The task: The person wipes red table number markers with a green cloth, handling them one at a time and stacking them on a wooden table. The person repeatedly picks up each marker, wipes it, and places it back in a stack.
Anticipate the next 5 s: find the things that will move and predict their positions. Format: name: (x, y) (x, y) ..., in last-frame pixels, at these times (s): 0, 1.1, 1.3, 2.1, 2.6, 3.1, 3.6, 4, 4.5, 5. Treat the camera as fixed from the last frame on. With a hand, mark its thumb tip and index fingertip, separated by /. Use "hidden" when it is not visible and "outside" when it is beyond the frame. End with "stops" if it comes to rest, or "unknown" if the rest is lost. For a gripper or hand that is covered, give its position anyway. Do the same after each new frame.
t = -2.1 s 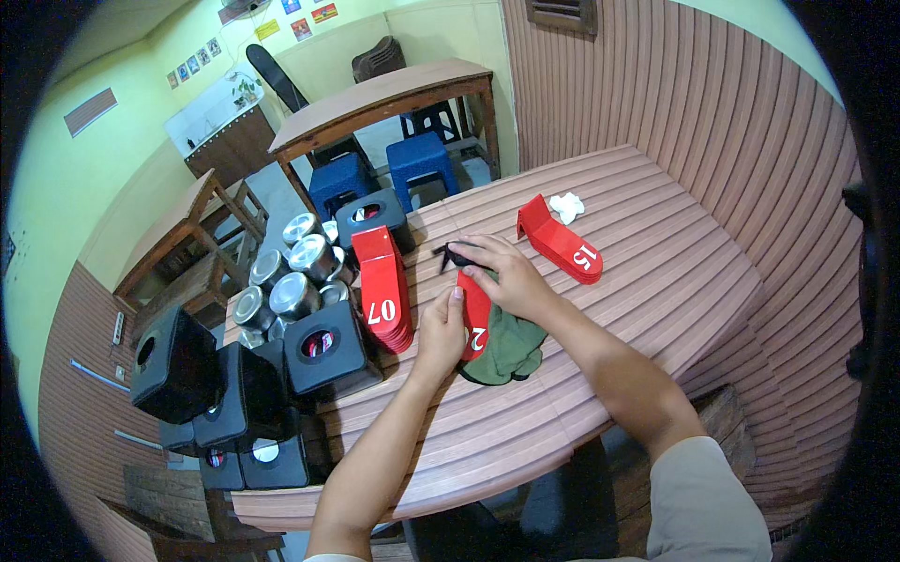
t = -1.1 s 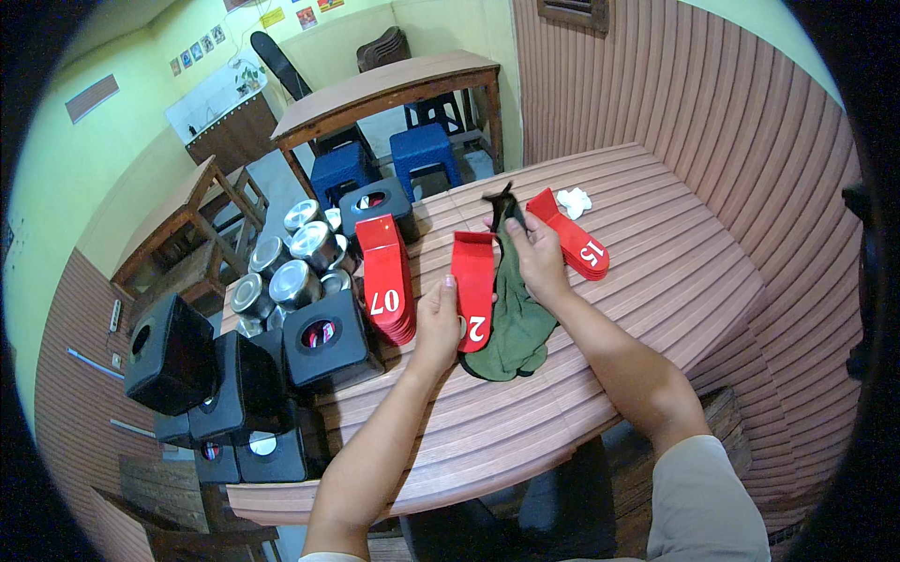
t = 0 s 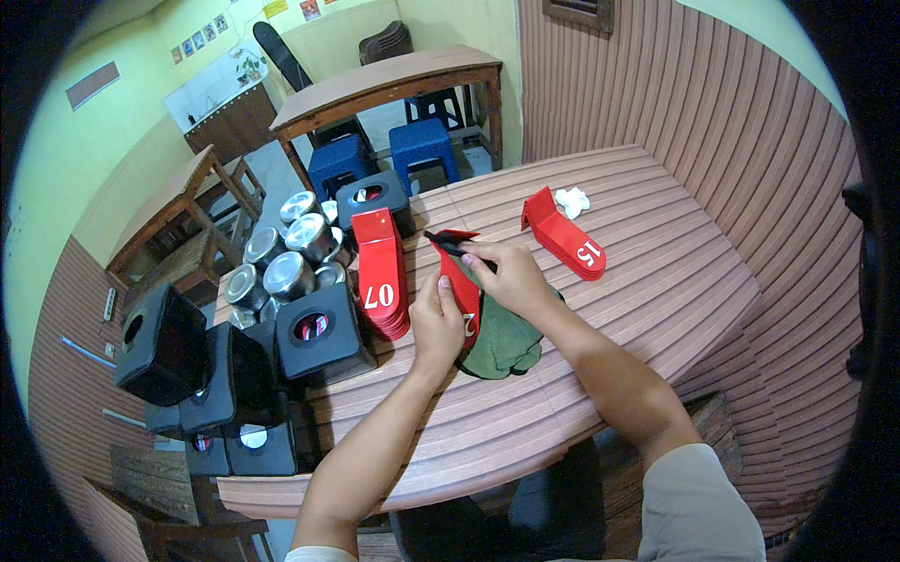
red table marker number 20: (461, 281) (416, 248) (409, 257) (401, 259) (401, 256) (410, 269) (452, 248) (408, 220) (384, 259) (387, 264)
left hand: (442, 277)/(446, 272) (449, 276)/(410, 259) (459, 278)/(426, 261) (427, 267)/(429, 264) (413, 268)/(439, 269) (434, 273)/(453, 270) (437, 266)/(478, 269) (472, 278)/(468, 253) (462, 274)/(459, 258) (460, 273)/(453, 253)
right hand: (467, 260)/(463, 243) (457, 290)/(463, 281) (455, 317)/(445, 302) (452, 300)/(461, 292) (460, 325)/(455, 309) (473, 264)/(471, 249) (462, 262)/(456, 265) (426, 214)/(429, 221) (397, 244)/(407, 256) (540, 194)/(551, 187)

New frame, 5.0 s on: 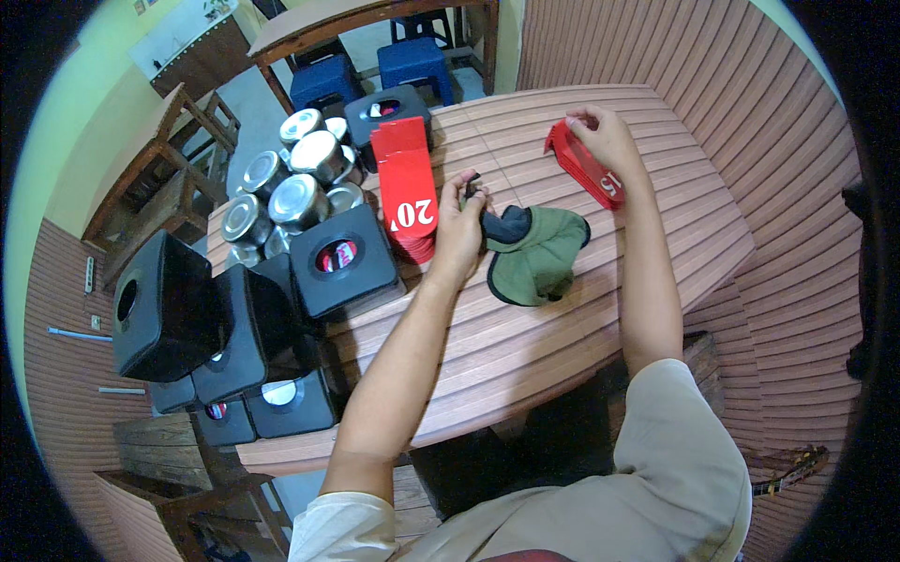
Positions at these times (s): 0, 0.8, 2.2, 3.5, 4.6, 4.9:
red table marker number 15: (582, 163) (496, 188) (485, 214) (472, 235) (476, 216) (473, 230)
green and black cloth: (533, 253) (535, 258) (539, 221) (508, 250) (534, 253) (529, 261)
left hand: (482, 193)/(473, 173) (483, 187)/(487, 172) (446, 176)/(494, 182) (440, 181)/(478, 180) stops
right hand: (564, 120)/(572, 115) (491, 189)/(489, 188) (499, 182)/(499, 174) (468, 200)/(473, 189) (493, 232)/(494, 224) (481, 228)/(478, 217)

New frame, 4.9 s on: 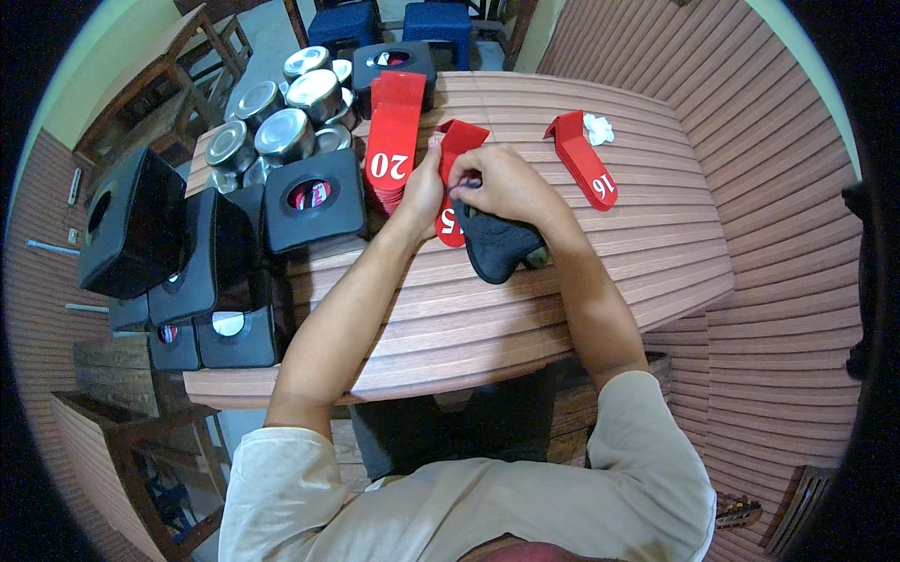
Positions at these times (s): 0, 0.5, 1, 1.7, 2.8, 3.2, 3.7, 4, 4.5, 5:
green and black cloth: (498, 239) (511, 217) (516, 188) (528, 173) (484, 168) (483, 169) (475, 169) (490, 172) (496, 175) (513, 165)
right hand: (459, 196)/(458, 185) (499, 151)/(501, 154) (502, 133)/(528, 105) (567, 105)/(561, 96) (475, 131)/(474, 128) (469, 157)/(461, 126) (461, 156)/(467, 126) (475, 145)/(467, 123) (477, 150)/(470, 126) (514, 105)/(518, 102)

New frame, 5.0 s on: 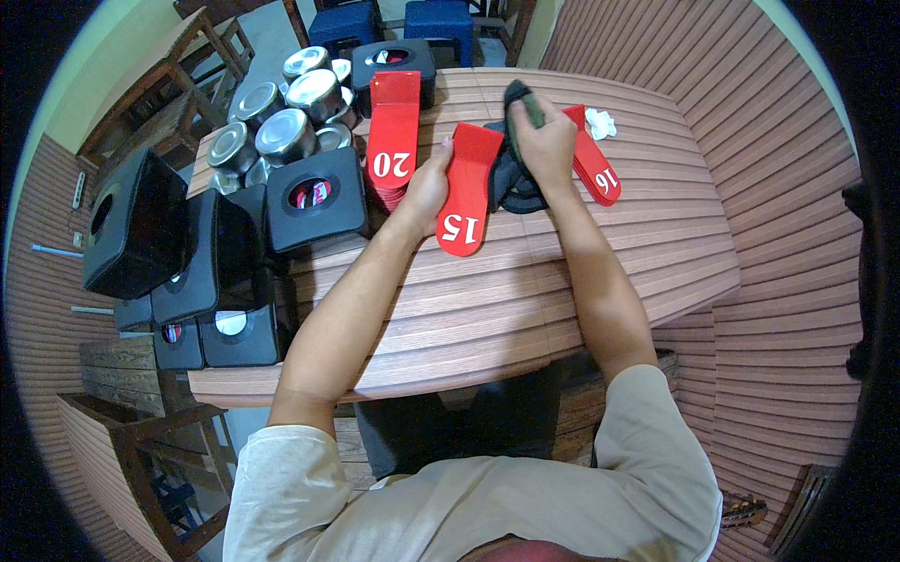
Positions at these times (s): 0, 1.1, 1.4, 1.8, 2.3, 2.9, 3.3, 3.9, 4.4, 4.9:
red table marker number 15: (468, 188) (460, 173) (462, 197) (462, 175) (464, 187) (467, 203) (476, 197) (471, 187) (482, 163) (473, 174)
green and black cloth: (515, 162) (505, 234) (507, 207) (507, 251) (535, 135) (486, 160) (521, 150) (501, 160) (511, 167) (509, 166)
left hand: (446, 140)/(478, 148) (434, 132)/(477, 136) (435, 137)/(477, 146) (437, 135)/(481, 140) (445, 135)/(486, 144) (447, 141)/(479, 142) (455, 141)/(487, 154) (459, 144)/(492, 165) (491, 183)/(504, 156) (483, 177)/(501, 190)
right hand: (515, 102)/(519, 98) (473, 238)/(462, 227) (469, 183)/(467, 168) (466, 248)/(458, 239) (548, 105)/(522, 96) (477, 122)/(476, 120) (514, 115)/(501, 115) (487, 127)/(472, 122) (505, 120)/(504, 112) (503, 123)/(507, 115)

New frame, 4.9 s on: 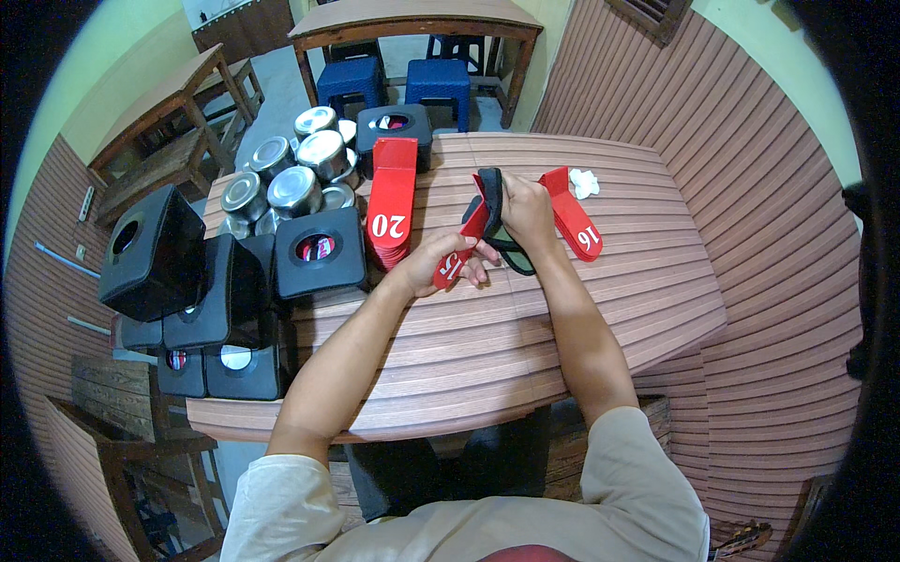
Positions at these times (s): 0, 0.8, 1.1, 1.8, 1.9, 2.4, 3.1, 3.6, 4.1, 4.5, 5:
red table marker number 15: (464, 236) (460, 238) (465, 234) (467, 233) (464, 229) (465, 230) (460, 230) (443, 233) (449, 238) (458, 212) (459, 224)
green and black cloth: (498, 228) (492, 222) (500, 225) (535, 196) (534, 193) (555, 185) (487, 199) (515, 209) (514, 211) (495, 226) (503, 238)
left hand: (472, 239)/(490, 251) (465, 233)/(494, 258) (467, 228)/(496, 257) (460, 214)/(492, 242) (459, 209)/(491, 236) (457, 204)/(488, 221) (454, 206)/(477, 223) (435, 203)/(463, 215) (442, 207)/(468, 205) (427, 198)/(476, 215) (443, 206)/(476, 209)
right hand: (493, 188)/(496, 180) (479, 191)/(475, 179) (493, 199)/(486, 176) (556, 159)/(545, 156) (556, 159)/(544, 153) (600, 158)/(581, 148) (484, 182)/(476, 184) (447, 196)/(458, 193) (452, 216)/(454, 207) (454, 272)/(453, 267) (483, 215)/(486, 209)

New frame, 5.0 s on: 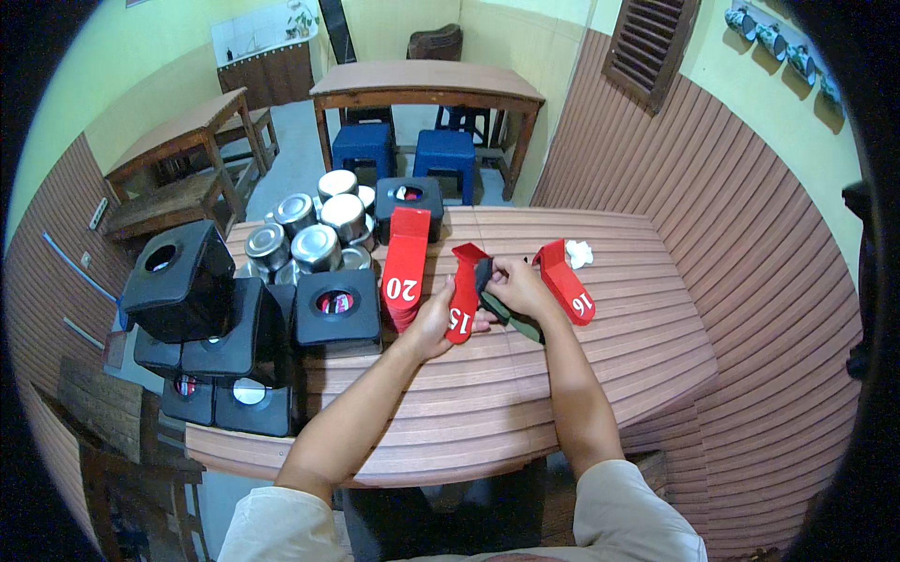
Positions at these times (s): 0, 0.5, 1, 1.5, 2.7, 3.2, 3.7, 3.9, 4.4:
red table marker number 15: (464, 292) (463, 289) (450, 284) (469, 290) (471, 272) (448, 236) (407, 242) (411, 244) (411, 248)
green and black cloth: (503, 306) (505, 308) (516, 290) (500, 302) (509, 296) (496, 298) stops
left hand: (451, 275)/(481, 279) (452, 274)/(475, 277) (433, 267)/(462, 270) (444, 272)/(477, 285) (460, 286)/(474, 278) (451, 267)/(431, 227) (422, 273)/(394, 240) (422, 281)/(405, 244) (419, 281)/(396, 244)
right hand: (487, 285)/(489, 279) (485, 288)/(485, 282) (465, 293)/(466, 275) (495, 293)/(489, 287) (473, 331)/(478, 322) (473, 319)/(475, 312) stops

